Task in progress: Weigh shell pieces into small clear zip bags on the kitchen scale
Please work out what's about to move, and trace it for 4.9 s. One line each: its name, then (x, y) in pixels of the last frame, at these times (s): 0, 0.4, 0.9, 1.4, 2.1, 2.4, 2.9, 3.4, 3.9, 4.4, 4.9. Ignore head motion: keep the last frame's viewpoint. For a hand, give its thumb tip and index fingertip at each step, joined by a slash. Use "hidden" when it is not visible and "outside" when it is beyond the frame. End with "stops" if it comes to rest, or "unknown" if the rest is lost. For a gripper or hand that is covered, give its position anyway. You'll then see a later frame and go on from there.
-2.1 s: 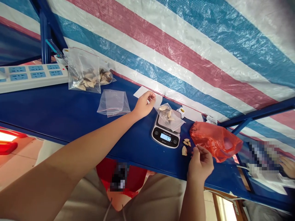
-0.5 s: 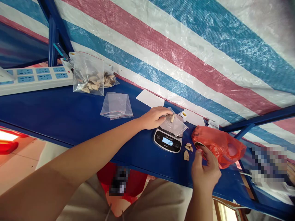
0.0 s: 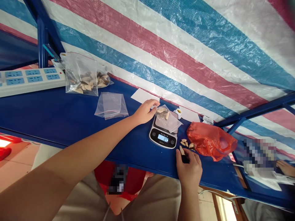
small tan shell pieces: (184, 142) (184, 142) (183, 142) (187, 144) (178, 137) (177, 138) hidden hidden hidden hidden hidden
small tan shell piece: (191, 145) (191, 145) (191, 145) (191, 145) (191, 145) (191, 145) (191, 145) (191, 145) (190, 144) (190, 142) (178, 127)
left hand: (156, 108)/(160, 106) (157, 109)/(160, 108) (157, 110)/(159, 109) (157, 110)/(160, 109) (161, 114)/(162, 109) (159, 119)/(162, 116) (160, 111)/(160, 110) (151, 104)/(152, 102) stops
right hand: (179, 149)/(184, 149) (183, 151)/(185, 148) (177, 150)/(183, 143) (182, 150)/(188, 144) (176, 136)/(178, 135) (175, 139)/(177, 138) (175, 129)/(177, 126) (183, 152)/(192, 149) (179, 148)/(190, 143) (191, 144)/(190, 141) (181, 131)/(177, 129)

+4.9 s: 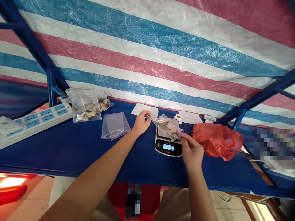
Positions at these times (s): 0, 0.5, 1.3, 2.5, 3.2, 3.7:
clear zip bag of shell pieces: (169, 128) (169, 127) (169, 127) (179, 117) (175, 127) (175, 127)
right hand: (184, 137)/(180, 135) (201, 153)/(199, 152) (197, 152)/(196, 151) (185, 106)/(187, 111) (198, 141)/(194, 145) (197, 143)/(192, 145)

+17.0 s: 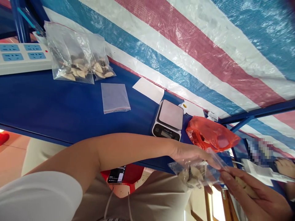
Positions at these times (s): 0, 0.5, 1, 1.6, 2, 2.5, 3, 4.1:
clear zip bag of shell pieces: (197, 173) (185, 117) (195, 128) (189, 109) (177, 115) stops
handful of shell pieces: (244, 187) (208, 142) (212, 135) (217, 126) (195, 140) (192, 152) stops
left hand: (217, 172)/(219, 178) (186, 109)/(182, 100) (172, 103)/(169, 103) (181, 106)/(175, 99) (151, 93)/(151, 95) (154, 99)/(155, 98) (155, 101)/(156, 101) (154, 103)/(155, 103)
right hand: (222, 174)/(221, 171) (211, 128)/(207, 131) (217, 123)/(212, 122) (211, 110)/(210, 111) (194, 126)/(191, 127) (197, 141)/(193, 144) (203, 142)/(193, 148) (198, 141)/(192, 142)

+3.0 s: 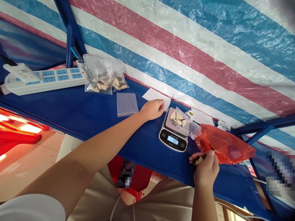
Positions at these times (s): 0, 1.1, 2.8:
right hand: (211, 149)/(201, 156) (205, 148)/(200, 149) unknown

